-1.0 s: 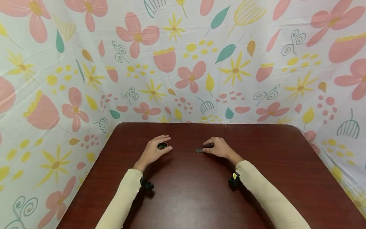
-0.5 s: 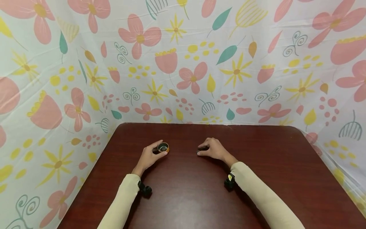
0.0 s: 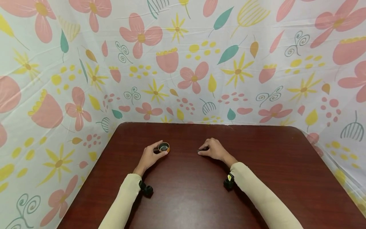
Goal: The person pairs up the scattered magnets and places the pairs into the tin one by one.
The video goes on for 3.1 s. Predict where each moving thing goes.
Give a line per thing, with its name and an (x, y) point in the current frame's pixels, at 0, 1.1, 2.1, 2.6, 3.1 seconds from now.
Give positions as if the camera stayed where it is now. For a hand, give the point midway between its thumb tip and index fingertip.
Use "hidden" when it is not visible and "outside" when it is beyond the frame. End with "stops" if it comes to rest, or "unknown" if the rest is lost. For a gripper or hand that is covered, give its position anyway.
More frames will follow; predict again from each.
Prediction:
pair of small dark round magnets: (200, 151) (202, 151) (182, 143) (171, 142) (164, 146)
right hand: (204, 152) (208, 151) (187, 144) (176, 143) (170, 145)

